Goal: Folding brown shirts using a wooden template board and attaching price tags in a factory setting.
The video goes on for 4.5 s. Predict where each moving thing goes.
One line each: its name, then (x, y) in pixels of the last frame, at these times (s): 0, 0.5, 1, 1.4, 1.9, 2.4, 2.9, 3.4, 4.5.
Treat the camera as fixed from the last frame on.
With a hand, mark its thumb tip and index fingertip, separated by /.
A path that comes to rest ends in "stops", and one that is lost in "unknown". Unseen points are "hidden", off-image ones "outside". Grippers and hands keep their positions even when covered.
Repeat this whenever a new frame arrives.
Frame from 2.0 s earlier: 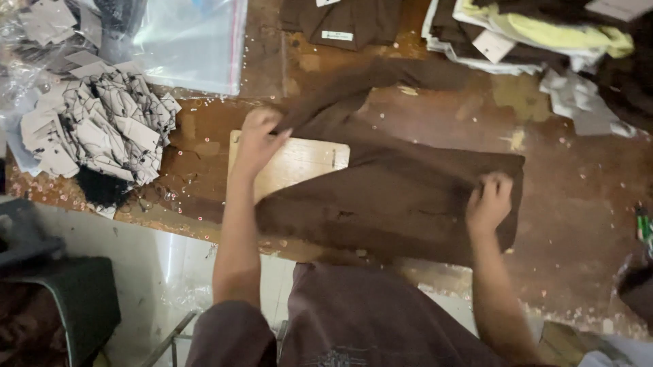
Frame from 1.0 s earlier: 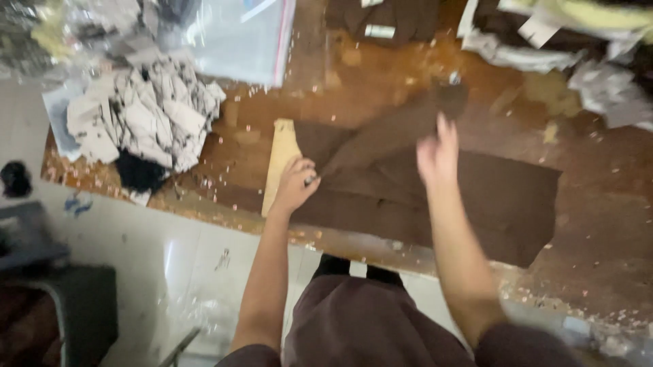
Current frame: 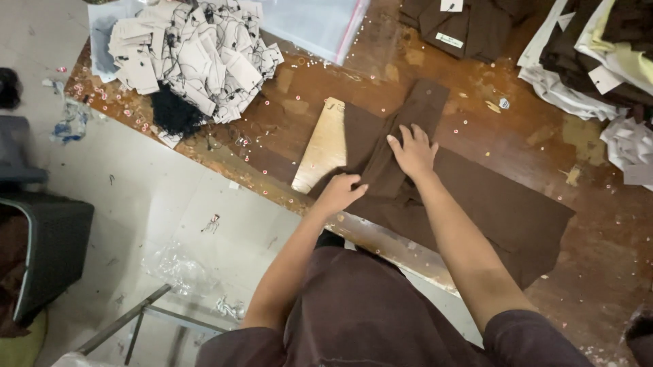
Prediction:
brown long-sleeved shirt: (439, 199) (436, 193) (444, 205) (448, 212) (444, 213) (410, 195) (360, 175) (380, 171) (406, 198)
wooden template board: (322, 146) (322, 146) (322, 146) (322, 146) (322, 146) (322, 146) (322, 146) (410, 195) (482, 209)
left hand: (366, 188)/(355, 193) (419, 204)/(415, 184) (524, 305)/(532, 278) (516, 287)/(520, 274) (469, 263)/(461, 261) (440, 246)/(427, 231) (315, 196)/(314, 202) (333, 247)/(335, 249) (408, 252)/(391, 249)
right hand: (390, 139)/(400, 128) (452, 178)/(461, 159) (556, 226)/(568, 216) (546, 221)/(544, 210) (530, 249)/(516, 236) (440, 189)/(441, 186) (354, 123)/(354, 114) (430, 146)/(419, 137) (537, 242)/(535, 239)

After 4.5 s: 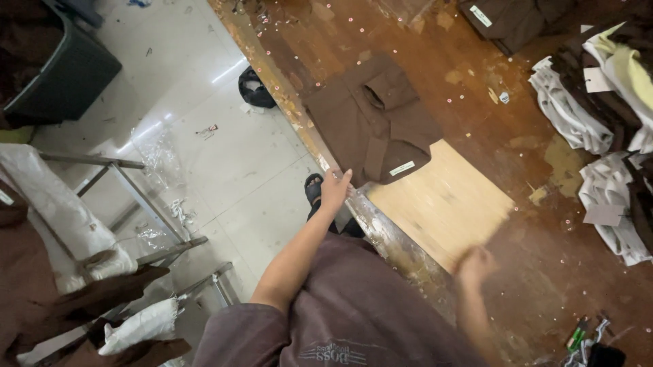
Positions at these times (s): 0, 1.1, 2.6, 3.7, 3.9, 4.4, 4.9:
brown long-sleeved shirt: (372, 120) (335, 33) (333, 80) stops
wooden template board: (444, 204) (517, 195) stops
white price tag: hidden hidden (438, 123) (389, 144) (389, 141) (391, 141) (379, 150)
left hand: (349, 170)/(339, 169) (299, 81)/(295, 86) (314, 129)/(310, 133) (353, 139)/(357, 135) (354, 134)/(359, 134) (350, 116)/(351, 118) (342, 114)/(340, 105)
right hand: (476, 245)/(476, 244) outside (447, 124)/(447, 125) (360, 139)/(358, 140) (359, 137)/(357, 137) (367, 146)/(368, 138) (381, 155)/(378, 143)

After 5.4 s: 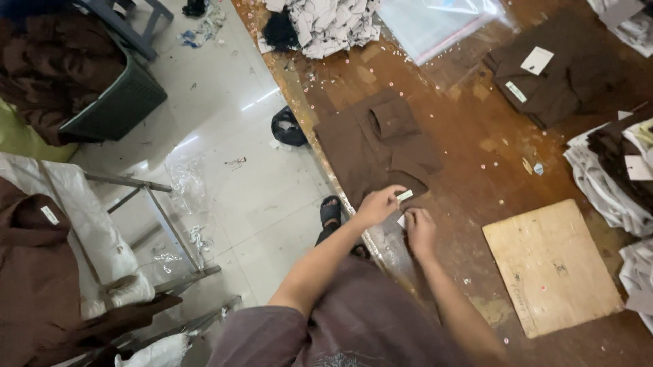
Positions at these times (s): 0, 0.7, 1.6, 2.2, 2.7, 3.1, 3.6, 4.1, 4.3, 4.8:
brown long-sleeved shirt: (377, 148) (376, 149) (378, 150) (378, 149) (376, 148) (379, 152) (407, 144) (447, 133) (449, 124) (510, 64)
white price tag: (402, 220) (401, 220) (401, 217) (398, 214) (402, 212) (410, 197) (432, 146) (432, 146) (432, 146) (485, 93)
left hand: (396, 203)/(405, 190) (396, 203)/(404, 189) (395, 201)/(402, 186) (398, 199)/(401, 185) (394, 196)/(393, 188) (383, 212)/(382, 194) (371, 198)/(380, 185) (390, 166)/(398, 158) (406, 124)/(400, 118) (481, 62)/(481, 46)
right hand: (408, 215)/(410, 214) (403, 205)/(406, 203) (404, 201)/(407, 199) (403, 203)/(405, 200) (410, 202)/(420, 198) (418, 200)/(417, 190) (421, 189)/(437, 176) (434, 176)/(448, 170) (473, 158)/(485, 164) (531, 74)/(538, 94)

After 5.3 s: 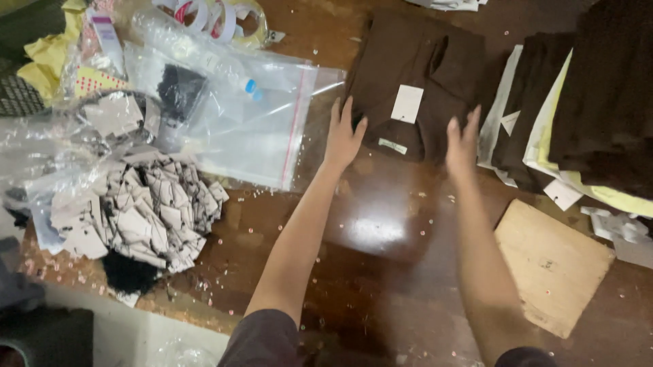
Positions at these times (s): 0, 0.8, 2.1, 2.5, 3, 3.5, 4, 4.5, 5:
brown long-sleeved shirt: (418, 87) hidden hidden hidden hidden (422, 134) stops
brown long-sleeved shirt: hidden outside outside outside outside outside outside outside (401, 317)
left hand: (363, 120)/(351, 99) outside outside outside outside outside outside outside (336, 288)/(331, 267)
right hand: (451, 121)/(476, 111) outside outside outside outside outside outside (463, 319)/(459, 312) (465, 305)/(486, 288)

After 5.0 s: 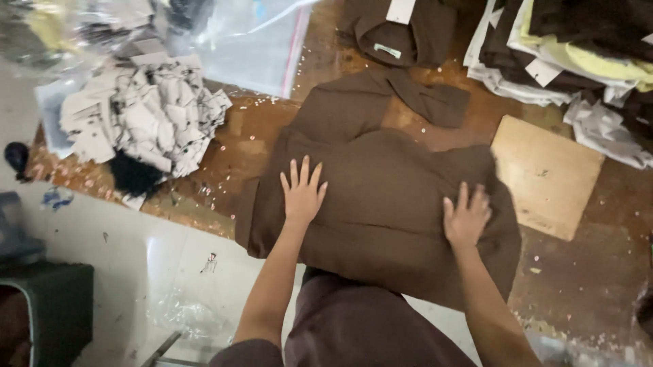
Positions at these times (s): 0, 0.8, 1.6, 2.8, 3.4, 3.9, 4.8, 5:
wooden template board: (548, 176) (548, 176) (569, 147) (305, 176) (301, 163) stops
brown long-sleeved shirt: (383, 199) (410, 184) (412, 195) (410, 197) (410, 197) (419, 208) (422, 195) (423, 189)
left hand: (324, 184)/(320, 164) (368, 150)/(361, 129) (481, 247)/(489, 226) (237, 207)/(235, 188) (227, 218)/(220, 204) (283, 271)/(277, 260) (251, 245)/(227, 226) (254, 248)/(244, 245)
right hand: (443, 200)/(462, 183) (489, 190)/(504, 176) (551, 195)/(571, 215) (349, 210)/(357, 208) (424, 280)/(436, 280) (426, 295)/(410, 278) (487, 284)/(499, 282) (422, 263)/(435, 252)

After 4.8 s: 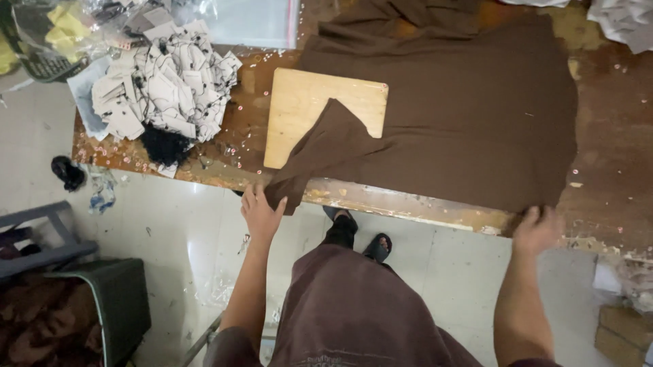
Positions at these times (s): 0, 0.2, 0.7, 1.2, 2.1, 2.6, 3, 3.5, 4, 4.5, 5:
brown long-sleeved shirt: (449, 122) (450, 112) (431, 119) (456, 104) (440, 117) (421, 129) (419, 130) (407, 139) (424, 138) (426, 138) (449, 148)
left hand: (285, 196)/(261, 182) (289, 202)/(279, 201) (334, 155)/(335, 147) (329, 138)/(325, 132) (322, 97)/(323, 89) (325, 132)/(318, 112) (321, 134)/(316, 108) (338, 136)/(350, 153) (323, 161)/(314, 140) (422, 169)/(406, 154) (530, 199)/(536, 181)
right hand: (531, 208)/(543, 205) (457, 190)/(470, 178) (423, 64)/(440, 43) (534, 148)/(552, 139) (538, 129)/(544, 122) (443, 79)/(441, 67) (443, 83)/(437, 77) (451, 117)/(439, 97) (361, 103)/(369, 86) (537, 139)/(548, 118) (566, 154)/(565, 132)

